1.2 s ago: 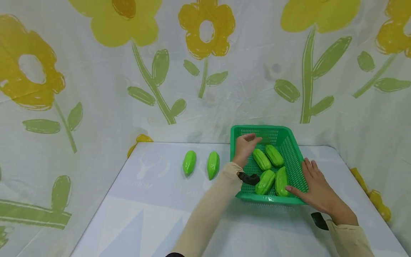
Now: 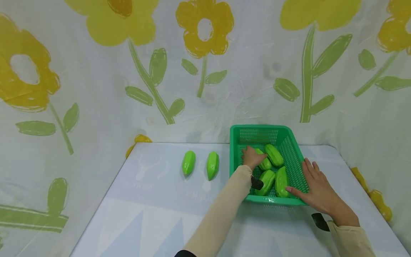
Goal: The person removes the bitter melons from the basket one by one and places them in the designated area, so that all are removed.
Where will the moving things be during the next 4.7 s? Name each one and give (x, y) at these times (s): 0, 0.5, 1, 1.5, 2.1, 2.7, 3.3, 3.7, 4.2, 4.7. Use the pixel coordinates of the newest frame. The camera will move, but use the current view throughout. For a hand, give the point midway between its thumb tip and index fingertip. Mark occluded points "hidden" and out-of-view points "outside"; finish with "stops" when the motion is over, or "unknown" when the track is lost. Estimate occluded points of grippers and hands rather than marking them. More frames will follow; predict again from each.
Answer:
green bitter melon: (263, 161) (263, 160) (263, 159) (261, 159) (264, 156) (266, 155) (266, 152) (265, 151) (260, 149) (249, 147)
left hand: (257, 150) (256, 152) (257, 152) (256, 150) (263, 153) (263, 150) (263, 147) (262, 146) (256, 145) (245, 144)

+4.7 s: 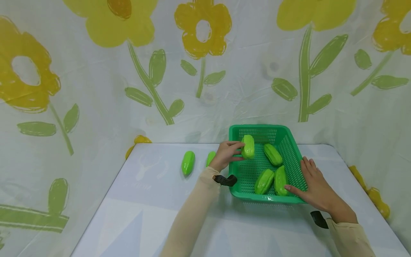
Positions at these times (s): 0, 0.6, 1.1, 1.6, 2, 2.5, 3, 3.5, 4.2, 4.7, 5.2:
green bitter melon: (248, 146) (232, 144) (218, 145) (207, 148) (204, 153) (202, 156) (201, 158) (202, 160) stops
left hand: (244, 143) (226, 141) (212, 142) (201, 146) (198, 150) (197, 154) (197, 156) (198, 158) (198, 160) (197, 160) (197, 152)

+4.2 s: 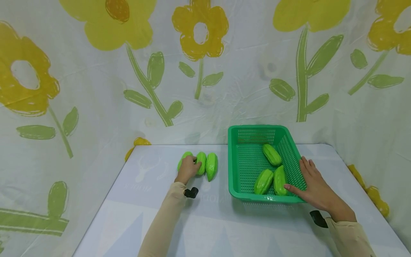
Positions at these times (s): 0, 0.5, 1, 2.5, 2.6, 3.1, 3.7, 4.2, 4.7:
left hand: (197, 161) (197, 161) (196, 153) (244, 162) (245, 163) (253, 166) (260, 171) (261, 173) (259, 175)

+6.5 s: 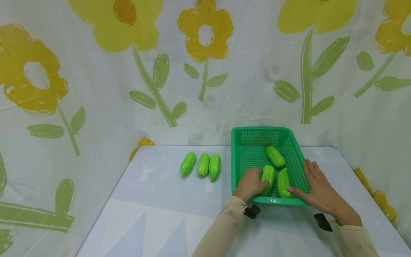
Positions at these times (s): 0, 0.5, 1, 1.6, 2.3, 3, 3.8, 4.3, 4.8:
green bitter melon: (267, 179) (265, 173) (263, 172) (256, 168) (238, 164) (226, 163) (208, 166) (195, 169) (190, 174)
left hand: (265, 177) (262, 169) (261, 167) (252, 165) (234, 160) (220, 161) (202, 164) (189, 168) (183, 173)

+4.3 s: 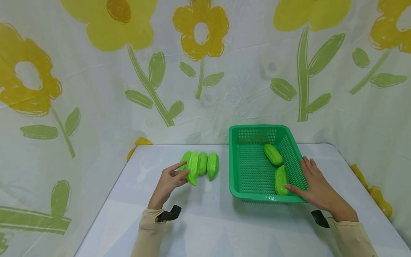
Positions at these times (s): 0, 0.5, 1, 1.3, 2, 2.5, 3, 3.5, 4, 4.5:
green bitter melon: (193, 168) (187, 174) (184, 180) (184, 182) (184, 186) (184, 188) (185, 189) stops
left hand: (187, 167) (180, 172) (178, 179) (178, 181) (177, 184) (178, 186) (178, 188) (176, 186) (174, 174) (189, 153)

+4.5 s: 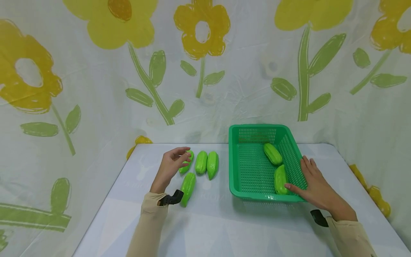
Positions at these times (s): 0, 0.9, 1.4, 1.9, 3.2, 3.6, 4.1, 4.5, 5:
left hand: (189, 152) (225, 127) (247, 125) (260, 132) (268, 148) (270, 152) (274, 155) stops

